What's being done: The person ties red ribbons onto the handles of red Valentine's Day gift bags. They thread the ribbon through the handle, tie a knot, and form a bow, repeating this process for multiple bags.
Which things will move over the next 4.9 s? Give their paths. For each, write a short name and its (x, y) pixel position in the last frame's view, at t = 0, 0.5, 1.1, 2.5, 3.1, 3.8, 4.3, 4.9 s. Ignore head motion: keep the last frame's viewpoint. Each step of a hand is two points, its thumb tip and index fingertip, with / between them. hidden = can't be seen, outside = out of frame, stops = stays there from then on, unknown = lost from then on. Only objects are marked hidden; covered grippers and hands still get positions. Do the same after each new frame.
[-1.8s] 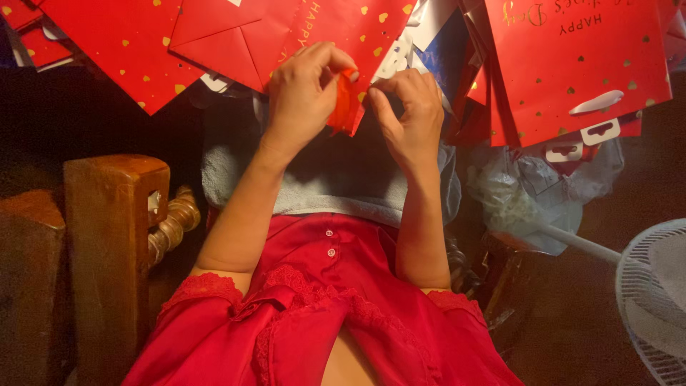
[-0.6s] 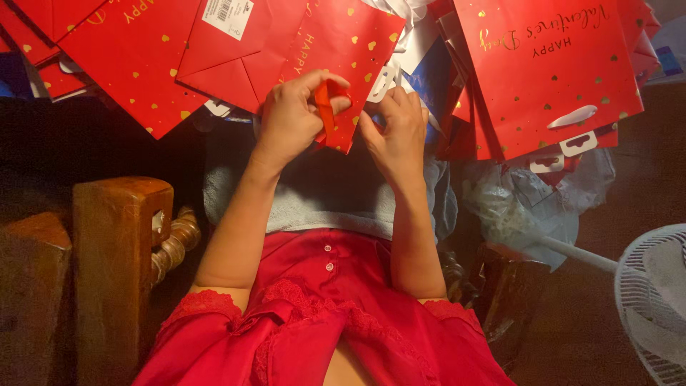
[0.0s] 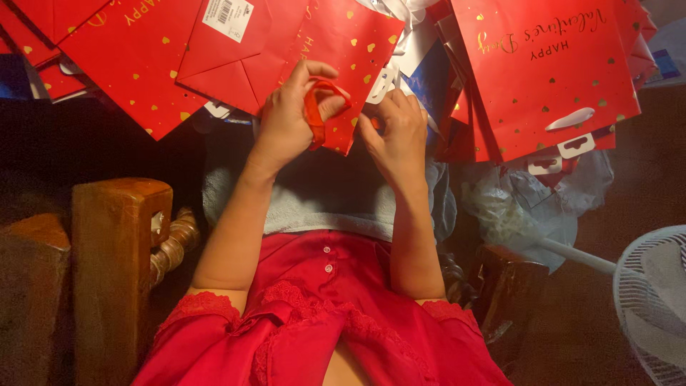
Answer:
red satin ribbon: (313, 109) (315, 112) (322, 112) (311, 115) (244, 95) (317, 121) (323, 140) (345, 81)
left hand: (347, 96)/(334, 73) (333, 89)/(327, 86) (333, 84)/(326, 78) (313, 103)/(323, 92) (90, 12)/(139, 34) (342, 59)/(336, 73) (359, 63)/(349, 70) (367, 93)/(355, 64)
right hand: (360, 116)/(367, 108) (360, 116)/(368, 108) (360, 116)/(368, 109) (373, 109)/(375, 112) (367, 98)/(382, 98) (363, 106)/(384, 57) (359, 108)/(380, 55) (377, 71)/(379, 56)

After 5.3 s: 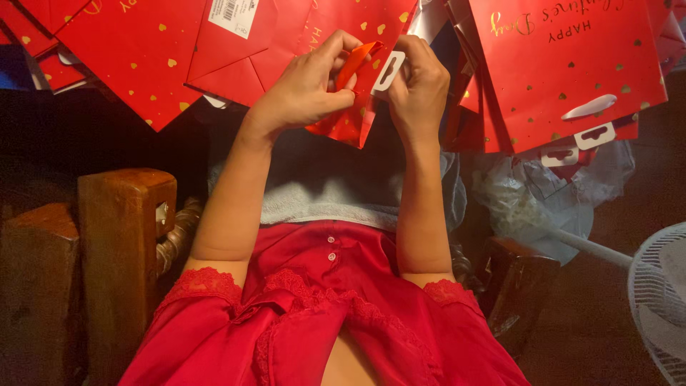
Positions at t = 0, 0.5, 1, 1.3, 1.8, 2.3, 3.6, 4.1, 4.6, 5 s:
red satin ribbon: (350, 68) (355, 62) (347, 84) (339, 75) (344, 72) (344, 64) (355, 68) (361, 71) (360, 65) (412, 49)
left hand: (349, 91)/(357, 55) (366, 79)/(360, 74) (349, 44)/(352, 60) (340, 33)/(343, 55) (346, 35)/(345, 42) (342, 33)/(341, 20) (362, 62)/(365, 49) (364, 70)/(367, 54) (378, 90)/(366, 45) (374, 100)/(359, 22)
right hand: (392, 58)/(390, 39) (412, 47)/(410, 43) (389, 52)/(387, 44) (406, 46)/(403, 40) (413, 44)/(414, 29) (387, 54)/(404, 29) (391, 58)/(409, 27) (411, 58)/(415, 50) (418, 55)/(425, 58) (426, 62)/(429, 68)

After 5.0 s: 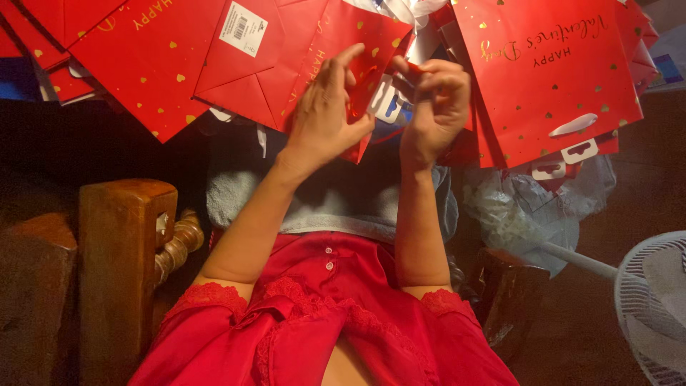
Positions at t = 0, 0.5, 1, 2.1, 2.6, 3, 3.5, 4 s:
red Valentine's gift bag with gold hearts: (301, 64) (296, 62) (326, 64) (311, 66) (297, 77) (302, 69) (293, 72) (293, 72)
red satin ribbon: (409, 70) (390, 49) (361, 128) hidden hidden hidden hidden hidden
red satin ribbon: hidden hidden hidden hidden hidden hidden (345, 49) (364, 67)
left hand: (371, 116)/(358, 43) (354, 97)/(339, 93) (337, 159)/(333, 156) (355, 207)/(352, 208) (392, 120)/(375, 67) (388, 109)/(378, 75) (355, 69)/(365, 54) (376, 114)/(378, 105)
right hand: (421, 82)/(424, 87) (440, 87)/(449, 48) (316, 142)/(315, 120) (415, 119)/(419, 106) outside unknown

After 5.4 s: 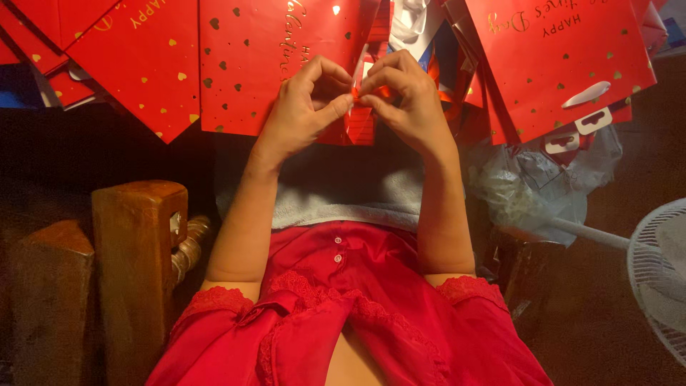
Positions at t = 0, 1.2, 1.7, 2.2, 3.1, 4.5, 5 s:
red satin ribbon: (361, 99) (347, 89) (347, 91) (337, 78) (328, 68) (314, 60) (309, 55)
left hand: (349, 96)/(344, 80) (332, 71)/(331, 68) (344, 85)/(337, 83) (354, 90)/(348, 76) (352, 87)/(342, 79) (350, 86)/(346, 77) (348, 86)/(343, 70)

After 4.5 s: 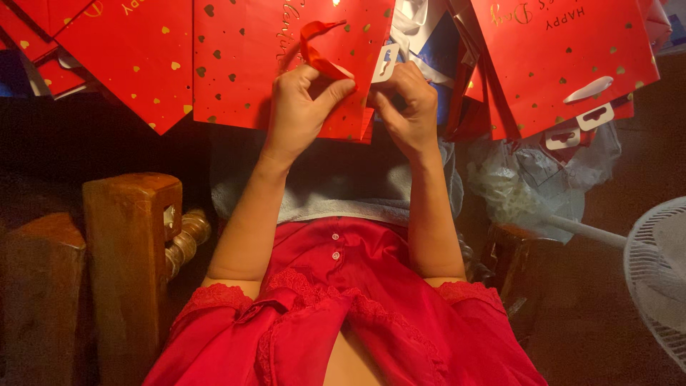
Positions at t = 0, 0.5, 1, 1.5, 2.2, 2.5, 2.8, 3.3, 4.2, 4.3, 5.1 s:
red satin ribbon: (312, 51) (307, 46) (302, 45) (293, 42) (252, 69) (263, 103) (333, 105) (331, 105) (334, 111) (333, 110) (335, 94)
left hand: (349, 78)/(345, 69) (346, 79)/(342, 62) (344, 74)/(343, 67) (305, 52)/(313, 46) (83, 4)/outside (193, 14)/(215, 21) (345, 45)/(343, 56) (342, 42)/(341, 49) (357, 57)/(346, 72) (356, 57)/(347, 75) (347, 53)/(340, 81)
right hand: (370, 95)/(371, 85) (376, 96)/(374, 82) (374, 96)/(376, 86) (370, 92)/(369, 77) (366, 91)/(370, 69) (370, 93)/(384, 30) (368, 98)/(382, 32) (365, 99)/(377, 34) (371, 64)/(370, 54) (376, 59)/(377, 52) (376, 60)/(373, 43)

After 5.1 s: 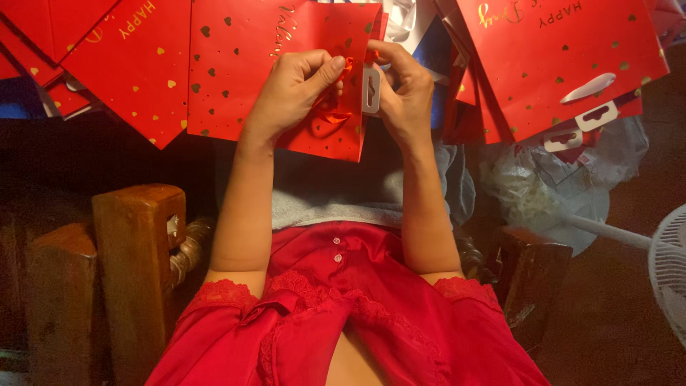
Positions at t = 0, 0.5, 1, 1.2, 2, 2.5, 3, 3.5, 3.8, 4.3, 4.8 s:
red satin ribbon: (331, 101) (337, 92) (335, 86) (328, 64) (332, 54) (330, 58) (320, 57) (337, 56) (338, 54) (325, 53) (327, 59)
left hand: (341, 60)/(336, 88) (337, 57)/(337, 85) (323, 51)/(328, 81) (306, 38)/(324, 59) (323, 58)/(333, 43) (323, 58)/(317, 18) (277, 36)/(307, 16) (296, 48)/(322, 31) (279, 42)/(303, 22) (272, 42)/(297, 23) (293, 48)/(322, 36)
right hand: (371, 66)/(368, 49) (391, 52)/(391, 37) (393, 43)/(397, 49) (413, 40)/(414, 49) (422, 43)/(417, 43) (424, 46)/(419, 46) (425, 52)/(421, 50) (409, 58)/(423, 32) (395, 58)/(408, 29) (360, 65)/(360, 58) (366, 65)/(374, 37)

